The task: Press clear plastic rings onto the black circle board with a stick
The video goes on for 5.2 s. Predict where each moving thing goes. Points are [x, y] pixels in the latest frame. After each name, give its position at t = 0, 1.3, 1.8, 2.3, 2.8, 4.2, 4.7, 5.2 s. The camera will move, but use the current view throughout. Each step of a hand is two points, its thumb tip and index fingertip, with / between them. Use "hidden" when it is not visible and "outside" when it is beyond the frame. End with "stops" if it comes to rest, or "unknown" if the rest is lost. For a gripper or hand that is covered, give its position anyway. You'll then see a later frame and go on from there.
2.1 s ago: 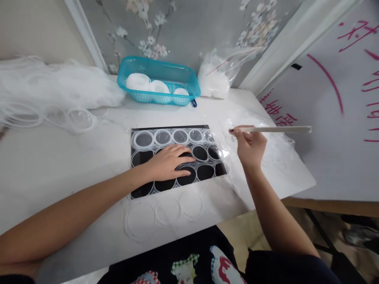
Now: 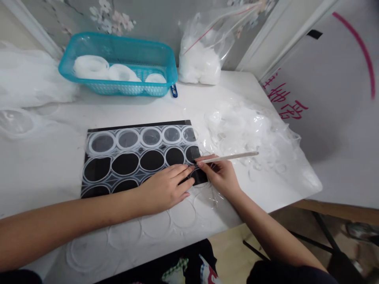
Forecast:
white stick tool: [227, 158] [243, 124] hidden hidden hidden hidden hidden hidden
left hand: [190, 192]/[194, 181] [147, 176]/[143, 138] unknown
right hand: [199, 162]/[194, 163] [193, 133]/[192, 140] unknown

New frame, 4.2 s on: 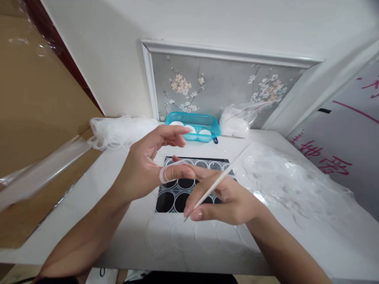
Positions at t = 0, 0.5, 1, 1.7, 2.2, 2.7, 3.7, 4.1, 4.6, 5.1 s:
white stick tool: hidden hidden [273, 188] [245, 155] [248, 153] [247, 155] [245, 159] [232, 156] [250, 162] [255, 163]
bunch of thin white plastic rings: [173, 170] [188, 185] [185, 189] [201, 168] [202, 173] [197, 179] hidden [167, 143] [212, 121] [210, 127]
left hand: [195, 172]/[189, 131] [193, 225]/[196, 121] [191, 238]/[198, 126] [197, 181]/[205, 160] [201, 194]/[199, 136] [204, 199]/[191, 160] [214, 221]/[224, 227] [177, 131]/[184, 129] [211, 126]/[210, 124] [208, 132]/[205, 132]

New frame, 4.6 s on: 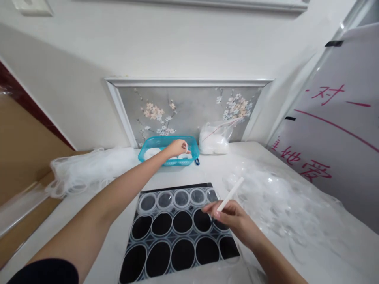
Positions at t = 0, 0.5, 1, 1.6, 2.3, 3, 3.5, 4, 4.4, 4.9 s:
white stick tool: [229, 196] [233, 197] [232, 194] [239, 189] outside [302, 276] hidden hidden [241, 130] [216, 195]
clear plastic sheet with ring cutouts: [181, 252] [181, 252] [181, 252] [181, 252] [179, 250] [160, 188] [155, 241] [166, 283] [177, 196] [176, 200]
bunch of thin white plastic rings: [186, 149] [189, 153] [188, 153] [186, 156] [183, 158] stops
right hand: [212, 214]/[211, 218] [218, 219]/[215, 223] [215, 213]/[213, 216] [222, 204]/[219, 209] [304, 240]/[289, 231] [222, 276]/[216, 260] unknown

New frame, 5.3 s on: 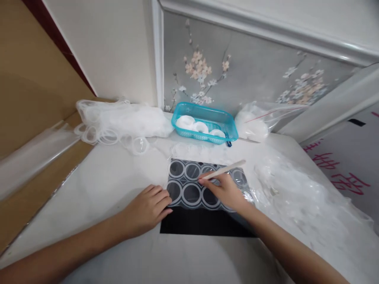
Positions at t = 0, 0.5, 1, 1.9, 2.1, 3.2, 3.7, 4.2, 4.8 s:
white stick tool: [222, 170] [190, 166] [195, 181] [219, 170] [218, 169] [238, 163] [228, 168] [214, 183] [245, 176]
left hand: [173, 207]/[170, 206] [174, 212]/[176, 188] [174, 233]/[182, 199] [171, 236]/[183, 201] [171, 237]/[183, 201] [185, 225]/[182, 204] [207, 216]/[209, 191] [209, 220]/[211, 190] [209, 215]/[213, 190]
right hand: [202, 179]/[200, 180] [179, 171]/[180, 173] [181, 177]/[175, 179] [197, 175]/[195, 178] [197, 175]/[196, 178] [221, 159]/[218, 162] [210, 172]/[208, 174] [212, 178]/[205, 177] [236, 177]/[230, 182]

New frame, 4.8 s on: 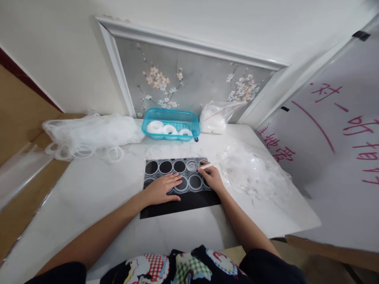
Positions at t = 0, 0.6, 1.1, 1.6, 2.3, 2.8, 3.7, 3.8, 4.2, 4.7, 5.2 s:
white stick tool: [205, 166] [205, 165] [205, 169] [213, 162] [205, 162] [206, 162] [231, 157] [225, 160] [217, 162] [198, 164] [227, 140]
left hand: [180, 200]/[183, 181] [191, 209]/[197, 186] [200, 204]/[202, 180] [198, 202]/[201, 181] [195, 182]/[194, 173] [195, 181]/[195, 174] [193, 180]/[194, 175] [192, 177]/[194, 174] [193, 173]/[191, 175] [190, 173]/[189, 174] [189, 171]/[190, 173]
right hand: [198, 167]/[196, 172] [196, 167]/[194, 168] [197, 167]/[193, 168] [209, 164]/[206, 167] [199, 164]/[196, 167] [195, 166]/[194, 168] [216, 156]/[213, 158] [211, 161]/[208, 164] [203, 161]/[200, 162] [193, 166]/[190, 167] [218, 143]/[212, 144]

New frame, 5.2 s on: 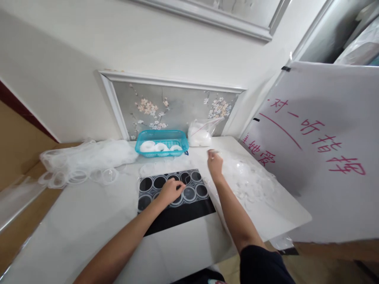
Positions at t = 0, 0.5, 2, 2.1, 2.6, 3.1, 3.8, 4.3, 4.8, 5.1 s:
white stick tool: [213, 151] [237, 172] [213, 177] [213, 177] [230, 162] [221, 193] [216, 197] [218, 181] [207, 192] [208, 192]
left hand: [183, 185]/[185, 187] [185, 186]/[187, 187] [203, 207]/[202, 190] [202, 207]/[202, 190] [203, 213]/[203, 192] [202, 219]/[206, 197] [202, 219]/[205, 198] [198, 221]/[203, 199] [187, 222]/[192, 202] [187, 222]/[192, 202]
right hand: [206, 156]/[201, 157] [222, 169]/[220, 170] [200, 178]/[197, 179] [199, 180]/[197, 181] [218, 161]/[215, 163] [206, 194]/[203, 195] [205, 197]/[200, 197] [206, 179]/[202, 181] [192, 196]/[189, 197] [192, 197]/[190, 198]

